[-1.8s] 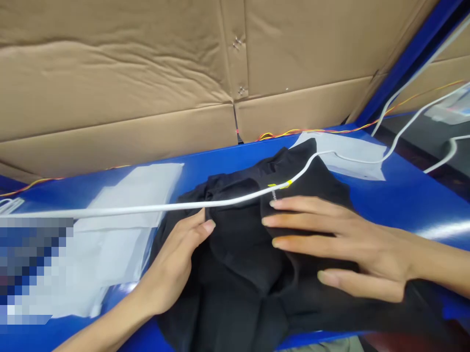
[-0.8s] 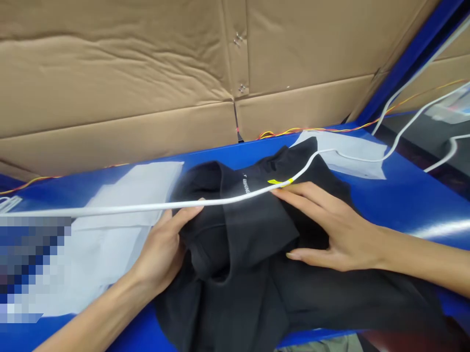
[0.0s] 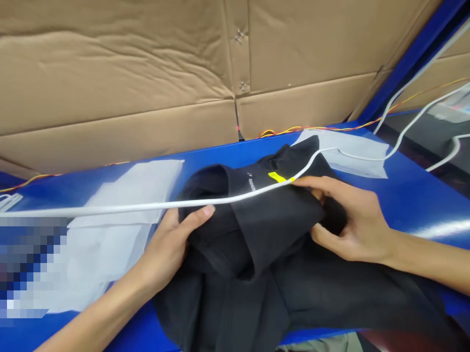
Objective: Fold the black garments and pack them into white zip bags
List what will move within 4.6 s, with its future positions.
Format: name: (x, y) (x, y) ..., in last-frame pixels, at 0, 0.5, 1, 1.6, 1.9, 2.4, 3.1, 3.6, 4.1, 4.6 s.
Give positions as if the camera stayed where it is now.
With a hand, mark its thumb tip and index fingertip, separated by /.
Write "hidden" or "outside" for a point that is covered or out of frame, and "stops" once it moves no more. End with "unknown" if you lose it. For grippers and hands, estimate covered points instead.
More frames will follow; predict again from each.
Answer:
black garment: (253, 220) (252, 223) (262, 226) (278, 221) (277, 216) (276, 220) (271, 222) stops
left hand: (215, 203)/(208, 200) (218, 211)/(207, 197) (220, 268)/(261, 231) (245, 293)/(276, 240) (255, 307)/(280, 239) (249, 276)/(279, 238) (254, 264)/(271, 242) (256, 262)/(261, 237) (244, 248)/(261, 223) (251, 243)/(254, 211)
right hand: (307, 215)/(293, 187) (310, 219)/(283, 205) (313, 238)/(280, 216) (303, 201)/(309, 197) (297, 196)/(308, 176) (307, 223)/(288, 206) (301, 266)/(271, 233) (301, 237)/(272, 226) (299, 251)/(273, 234) (290, 241)/(279, 232)

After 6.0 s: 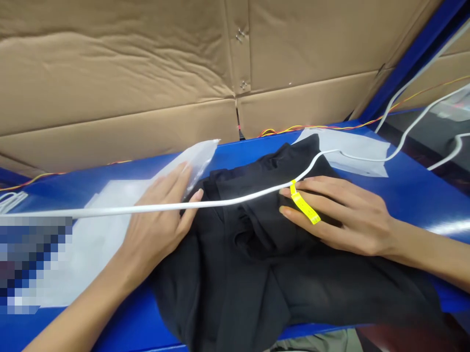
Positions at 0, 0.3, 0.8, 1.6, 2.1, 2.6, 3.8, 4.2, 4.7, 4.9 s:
black garment: (268, 220) (273, 239) (271, 268) (252, 271) (256, 245) (259, 237) (264, 214) (259, 205) (250, 208) (249, 204)
white zip bag: (178, 176) (229, 188) (234, 183) (241, 182) (242, 182) (242, 185) (251, 187) (253, 192) (248, 195) (248, 192)
left hand: (198, 194)/(194, 167) (201, 213)/(233, 194) (219, 226)/(255, 217) (233, 239)/(256, 208) (222, 229)/(243, 210) (219, 232)/(245, 220) (228, 231)/(248, 225) (236, 238)/(246, 228) (224, 230)/(233, 232) (222, 228)/(224, 240)
right hand: (298, 217)/(284, 215) (310, 242)/(288, 246) (298, 255)/(293, 270) (275, 238)/(257, 244) (292, 213)/(263, 214) (287, 212)/(258, 208) (294, 211)/(262, 201) (300, 212)/(259, 202) (273, 229)/(268, 209) (272, 222)/(263, 197)

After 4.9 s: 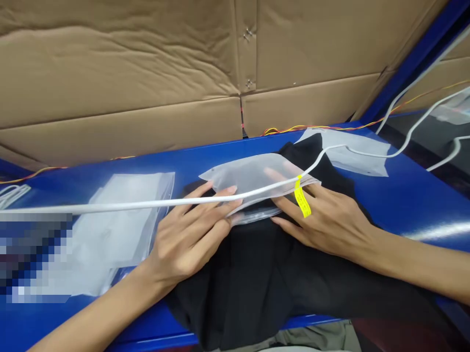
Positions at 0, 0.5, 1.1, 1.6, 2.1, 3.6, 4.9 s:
black garment: (257, 196) (253, 189) (228, 165) (218, 156) (210, 158) (209, 153) (209, 153)
white zip bag: (257, 184) (253, 179) (222, 162) (213, 151) (209, 149) stops
black garment: (272, 262) (272, 262) (272, 262) (272, 262) (272, 262) (278, 249) (274, 262)
left hand: (229, 220)/(231, 231) (216, 198)/(239, 173) (192, 177)/(206, 164) (203, 177)/(207, 156) (201, 174)/(195, 152) (222, 285)/(273, 292) (209, 270)/(222, 289)
right hand: (277, 216)/(268, 192) (292, 205)/(263, 195) (292, 215)/(264, 214) (288, 217)/(264, 214) (287, 217)/(264, 213) (314, 284)/(332, 279) (327, 275)/(333, 276)

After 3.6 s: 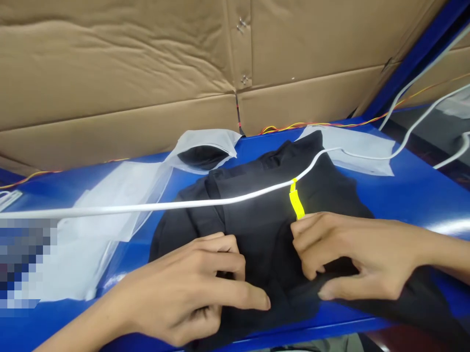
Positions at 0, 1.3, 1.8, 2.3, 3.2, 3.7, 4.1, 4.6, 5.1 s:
black garment: (275, 264) (271, 279) (272, 333) (273, 267) (263, 245) (264, 246) (275, 249) (280, 260) (292, 267)
left hand: (215, 303)/(271, 312) (201, 286)/(215, 308) unknown
right hand: (316, 302)/(335, 296) (330, 289)/(337, 293) (355, 329)/outside (315, 225)/(302, 218) (301, 180)/(295, 178) (299, 190)/(305, 187) (327, 189)/(315, 181) (335, 211)/(309, 205) (352, 237)/(319, 215)

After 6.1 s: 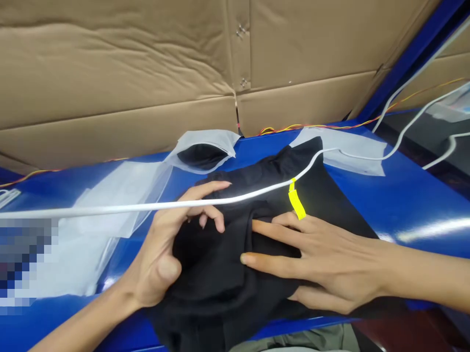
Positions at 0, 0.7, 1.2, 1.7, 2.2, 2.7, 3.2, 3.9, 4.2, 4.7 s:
black garment: (242, 256) (243, 255) (238, 257) (238, 252) (240, 247) (249, 242) (251, 243) (255, 240) (259, 240) (260, 240)
left hand: (188, 253)/(223, 226) (234, 259)/(237, 205) (228, 219)/(225, 187) (221, 207)/(215, 172) (217, 217)/(218, 179) (228, 218)/(216, 169) (231, 251)/(260, 226) (256, 315)/(278, 238) (255, 284)/(271, 235) (249, 268)/(265, 236)
right hand: (285, 299)/(237, 262) (296, 281)/(238, 262) (291, 267)/(257, 233) (295, 240)/(262, 213) (296, 219)/(271, 206) (295, 211)/(279, 201) (296, 205)/(281, 206) (281, 207)/(282, 185) (283, 214)/(282, 181) (289, 219)/(272, 206)

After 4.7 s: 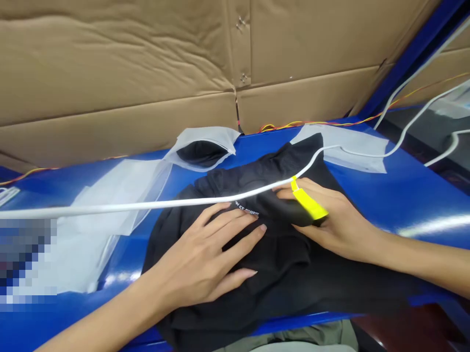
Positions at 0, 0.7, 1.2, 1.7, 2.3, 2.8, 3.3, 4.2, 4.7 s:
black garment: (261, 238) (262, 241) (263, 239) (259, 236) (263, 233) (262, 226) (262, 226) (262, 238) (263, 238)
white zip bag: (128, 195) (128, 195) (128, 195) (128, 195) (128, 195) (125, 193) (129, 190) (128, 192) (121, 185)
left hand: (250, 265)/(266, 233) (248, 254)/(259, 216) (252, 273)/(260, 224) (242, 248)/(261, 223) (250, 254)/(253, 209) (190, 192)/(176, 195) (175, 189)/(170, 179) (159, 195)/(166, 205) (156, 193)/(163, 190)
right hand: (290, 216)/(273, 204) (294, 250)/(283, 263) (295, 253)/(288, 251) (281, 267)/(272, 247) (288, 232)/(281, 239) (298, 227)/(291, 234) (302, 233)/(293, 238) (298, 238)/(297, 246) (300, 240)/(299, 246)

